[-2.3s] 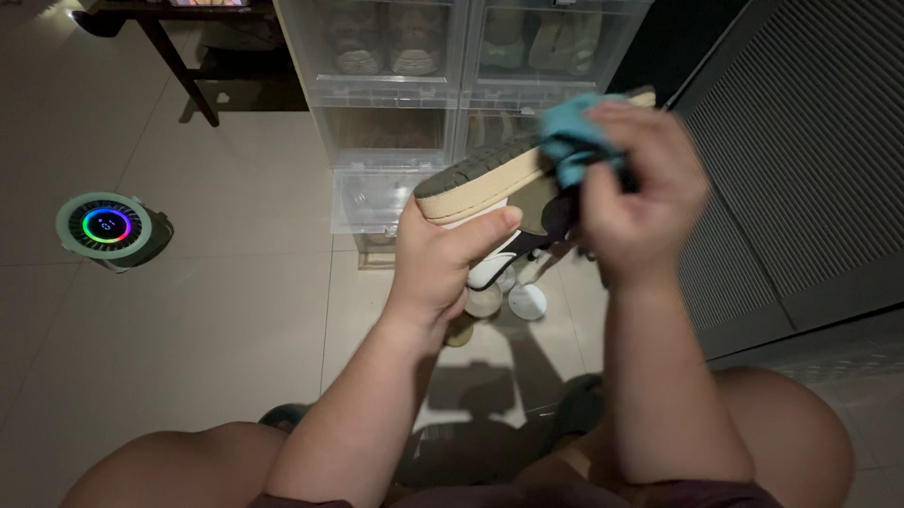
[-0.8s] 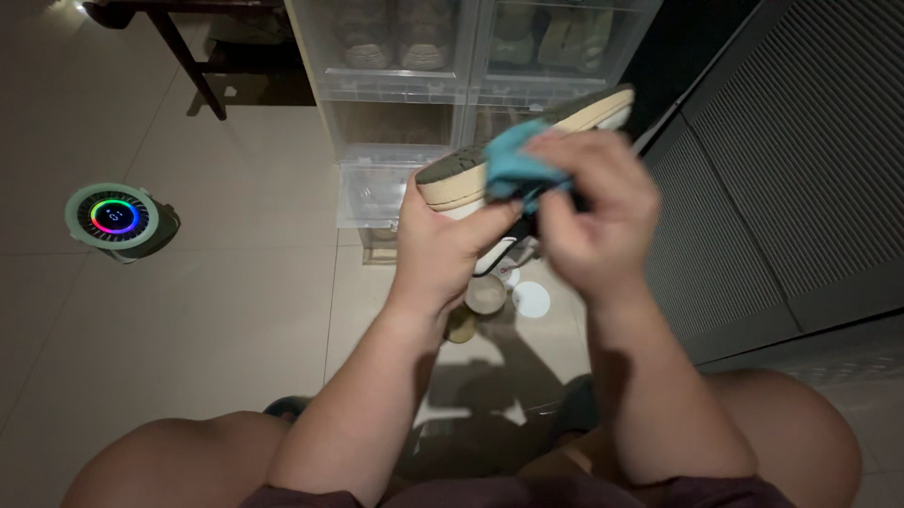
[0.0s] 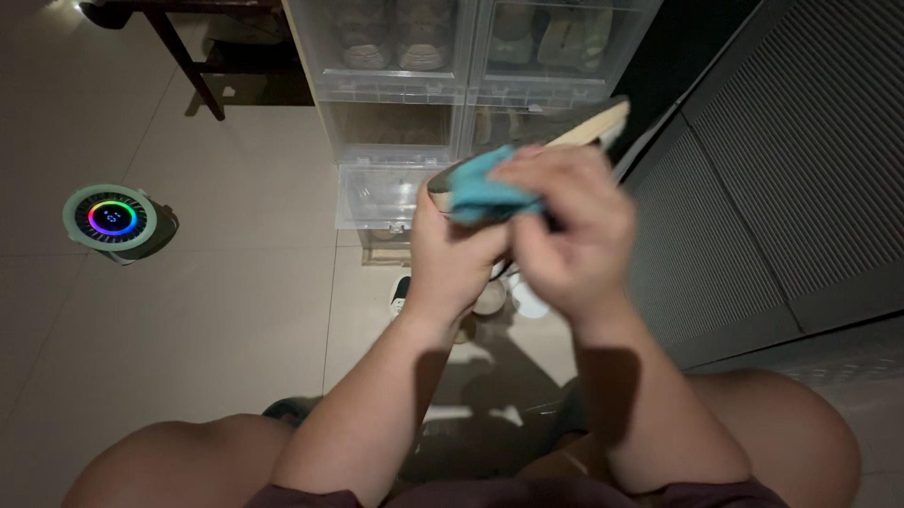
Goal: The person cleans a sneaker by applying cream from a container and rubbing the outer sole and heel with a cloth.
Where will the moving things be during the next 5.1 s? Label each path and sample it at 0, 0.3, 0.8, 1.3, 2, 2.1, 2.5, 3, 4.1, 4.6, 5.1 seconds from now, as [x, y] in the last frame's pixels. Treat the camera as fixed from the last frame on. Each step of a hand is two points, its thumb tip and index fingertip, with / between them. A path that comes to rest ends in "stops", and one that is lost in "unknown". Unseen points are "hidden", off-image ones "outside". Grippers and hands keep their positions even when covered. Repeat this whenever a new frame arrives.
white, black and olive sneaker: [544, 158] [514, 193] [561, 135] [523, 178] [530, 181] [526, 180] [546, 176] [526, 176] [495, 153] [457, 177] [471, 177]
teal cloth: [487, 188] [549, 148] [487, 188] [552, 140] [612, 113] [569, 131] [678, 145] [573, 127] [453, 201] [494, 203] [535, 202]
left hand: [529, 215]/[511, 173] [529, 214]/[507, 176] [524, 215]/[497, 162] [517, 205]/[504, 162] [501, 202]/[491, 158] [497, 202]/[492, 157] [482, 208]/[483, 162] [505, 205]/[497, 166] [518, 211]/[465, 148] [521, 216]/[440, 130] [505, 213]/[442, 124]
right hand: [528, 201]/[504, 178] [576, 161]/[565, 139] [526, 207]/[503, 180] [586, 174]/[575, 148] [636, 141]/[624, 117] [598, 181]/[580, 148] [696, 118]/[700, 99] [600, 160]/[585, 136] [471, 219]/[453, 200] [536, 219]/[504, 196] [550, 182]/[539, 165]

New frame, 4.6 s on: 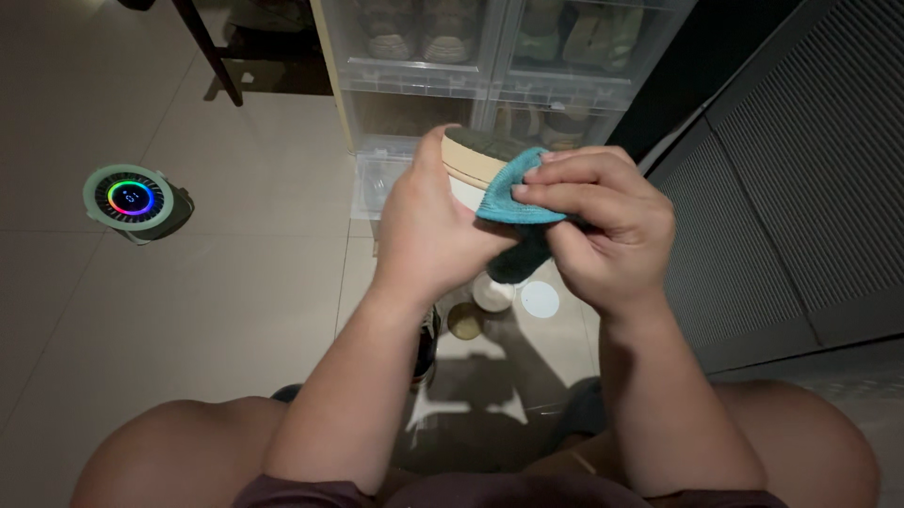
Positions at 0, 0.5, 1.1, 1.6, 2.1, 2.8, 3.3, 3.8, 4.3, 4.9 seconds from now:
white, black and olive sneaker: [477, 169] [492, 170] [504, 160] [491, 193] [495, 201] [504, 201] [510, 163] [507, 173] [472, 177] [500, 190]
teal cloth: [514, 198] [554, 198] [556, 209] [548, 216] [517, 200] [544, 201] [502, 232] [496, 229] [501, 216] [509, 257]
left hand: [540, 212]/[462, 121] [523, 208]/[465, 116] [484, 145]/[432, 93] [449, 120]/[493, 141] [474, 153]/[520, 174] [472, 167]/[505, 190] [456, 147]/[504, 164] [446, 153]/[490, 225] [447, 189]/[516, 205] [407, 180]/[522, 189]
right hand: [555, 215]/[525, 190] [571, 178]/[561, 161] [577, 180]/[585, 155] [569, 179]/[571, 162] [545, 211]/[527, 174] [559, 186]/[552, 165] [521, 249]/[506, 213] [508, 246]/[500, 227] [517, 242]/[506, 212] [525, 281]/[509, 250]

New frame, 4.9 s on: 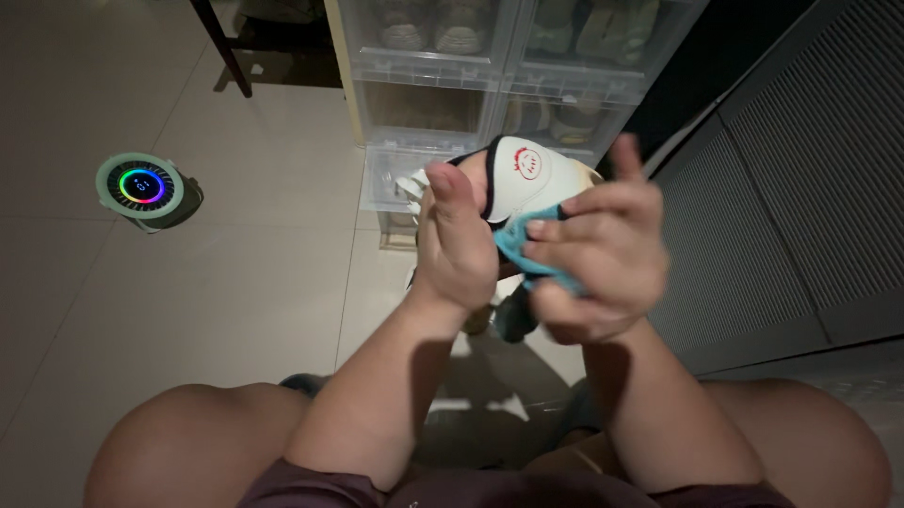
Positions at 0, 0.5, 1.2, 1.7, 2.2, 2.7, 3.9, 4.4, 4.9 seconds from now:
white, black and olive sneaker: [520, 183] [524, 233] [526, 228] [535, 237] [522, 238] [524, 243] [511, 225] [501, 222] [513, 220]
teal cloth: [525, 251] [571, 192] [582, 243] [604, 238] [564, 206] [568, 222] [569, 228] [543, 251] [558, 266]
left hand: [428, 171]/[540, 183] [475, 164]/[498, 219] [483, 184]/[503, 221] [496, 186]/[506, 227] [493, 182]/[494, 231] [490, 171]/[504, 207] [437, 159]/[481, 233] [426, 179]/[494, 225] [430, 192]/[495, 229]
right hand: [542, 276]/[526, 245] [589, 232]/[575, 197] [609, 226]/[588, 216] [594, 219]/[607, 219] [579, 222]/[561, 188] [555, 230]/[571, 221] [571, 255]/[575, 221] [575, 264]/[561, 231] [548, 266]/[563, 253]

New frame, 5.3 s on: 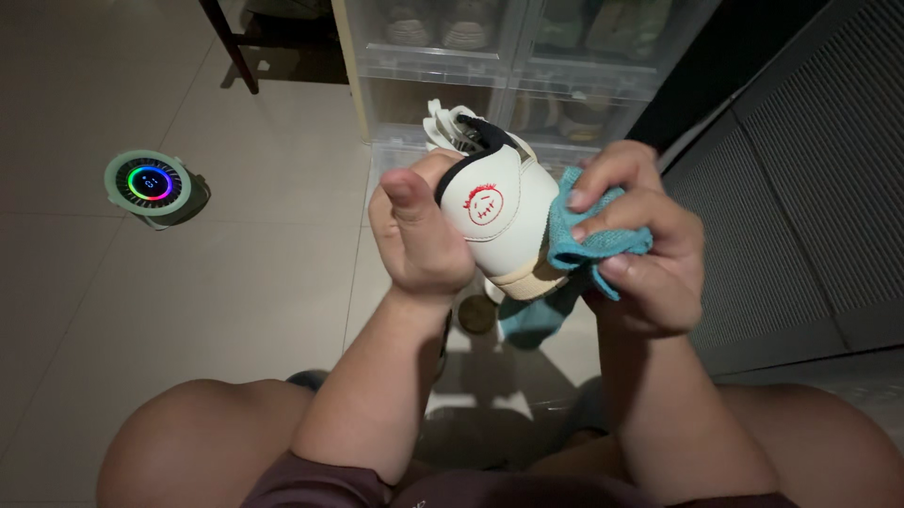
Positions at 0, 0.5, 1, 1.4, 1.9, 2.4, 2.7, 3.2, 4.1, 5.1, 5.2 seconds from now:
white, black and olive sneaker: [497, 205] [503, 208] [507, 214] [508, 215] [509, 217] [520, 224] [528, 226] [507, 218] [519, 218] [508, 184] [508, 189]
teal cloth: [582, 243] [589, 259] [603, 238] [655, 279] [673, 260] [670, 289] [675, 248] [575, 169] [575, 190] [502, 227] [508, 229]
left hand: [396, 179]/[481, 202] [400, 216]/[471, 218] [413, 243]/[470, 228] [405, 220]/[474, 200] [426, 201]/[467, 204] [410, 193]/[484, 203] [431, 216]/[484, 212] [397, 227]/[463, 214] [483, 178]/[482, 219] [488, 125]/[504, 183] [489, 115]/[505, 175]
right hand: [606, 269]/[581, 241] [619, 293]/[587, 273] [592, 263]/[615, 177] [747, 310]/[713, 288] [788, 255]/[769, 247] [795, 236]/[754, 246] [773, 208]/[730, 208] [585, 182]/[593, 177] [577, 200]/[589, 191] [512, 255]/[511, 229] [499, 267]/[497, 242]

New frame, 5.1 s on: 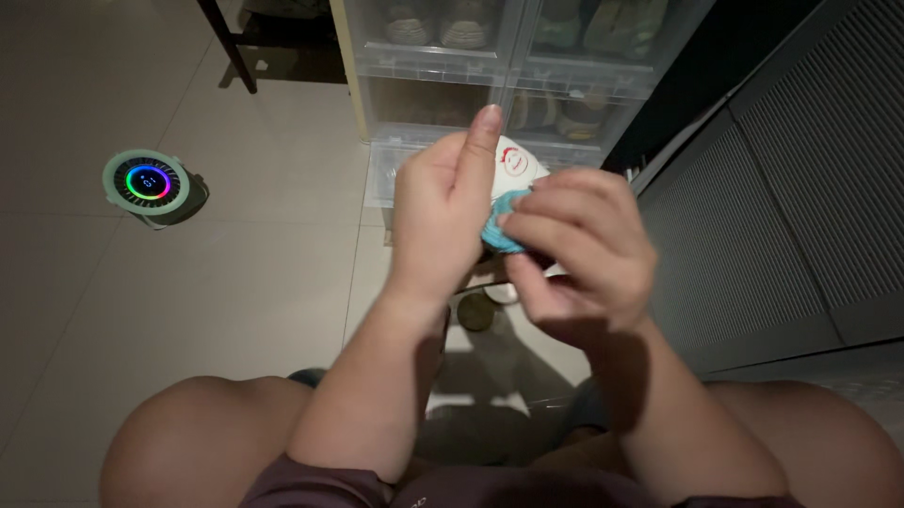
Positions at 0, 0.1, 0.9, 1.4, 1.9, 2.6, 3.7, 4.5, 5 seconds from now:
white, black and olive sneaker: [508, 181] [509, 186] [511, 210] [535, 221] [508, 195] [510, 202] [525, 206] [494, 179] [527, 142]
teal cloth: [503, 223] [509, 226] [549, 217] [542, 223] [535, 230] [592, 184] [594, 190] [602, 187] [628, 181]
left hand: [489, 122]/[505, 179] [490, 112]/[506, 172] [489, 117]/[507, 180] [477, 120]/[514, 175] [469, 117]/[506, 160] [442, 114]/[484, 168] [476, 133]/[498, 187] [363, 95]/[429, 157] [526, 228]/[477, 87]
right hand: [513, 251]/[512, 225] [500, 264]/[498, 238] [541, 232]/[556, 222] [582, 181]/[572, 177] [528, 247]/[540, 225] [576, 199]/[588, 167] [585, 192]/[565, 156] [481, 252]/[586, 147] [528, 236]/[587, 172]

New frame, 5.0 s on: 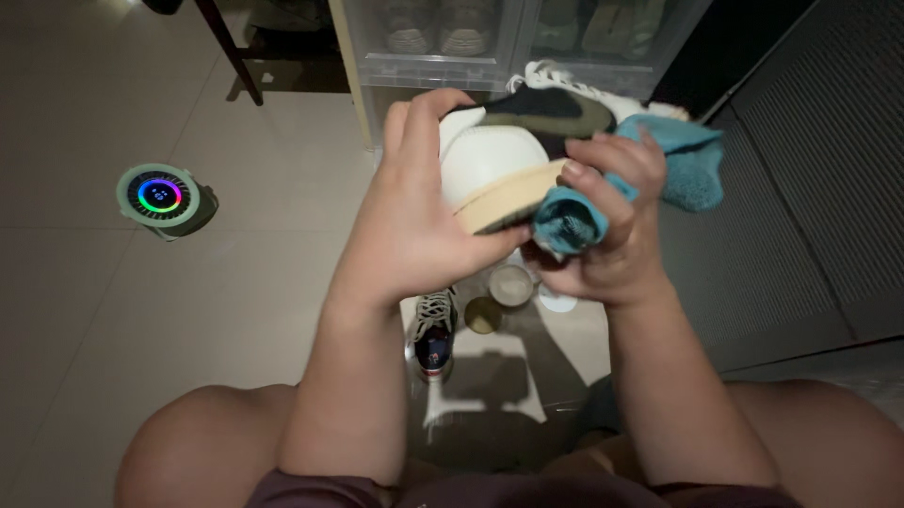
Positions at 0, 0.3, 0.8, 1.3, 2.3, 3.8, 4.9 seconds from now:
white, black and olive sneaker: [520, 148] [577, 137] [585, 125] [527, 128] [519, 217] [466, 199] [425, 143]
teal cloth: [621, 183] [747, 147] [559, 167] [604, 165] [616, 169] [612, 185] [524, 207]
left hand: [522, 233]/[468, 96] [521, 226]/[485, 111] [530, 222]/[476, 121] [508, 204]/[454, 110] [514, 273]/[508, 178] [451, 270]/[445, 167] [440, 193]/[396, 158]
right hand: [525, 240]/[580, 176] [741, 152]/[792, 82] [568, 207]/[569, 188] [643, 137]/[634, 129] [648, 149]/[665, 83] [636, 159]/[638, 120] [558, 182]/[546, 151]

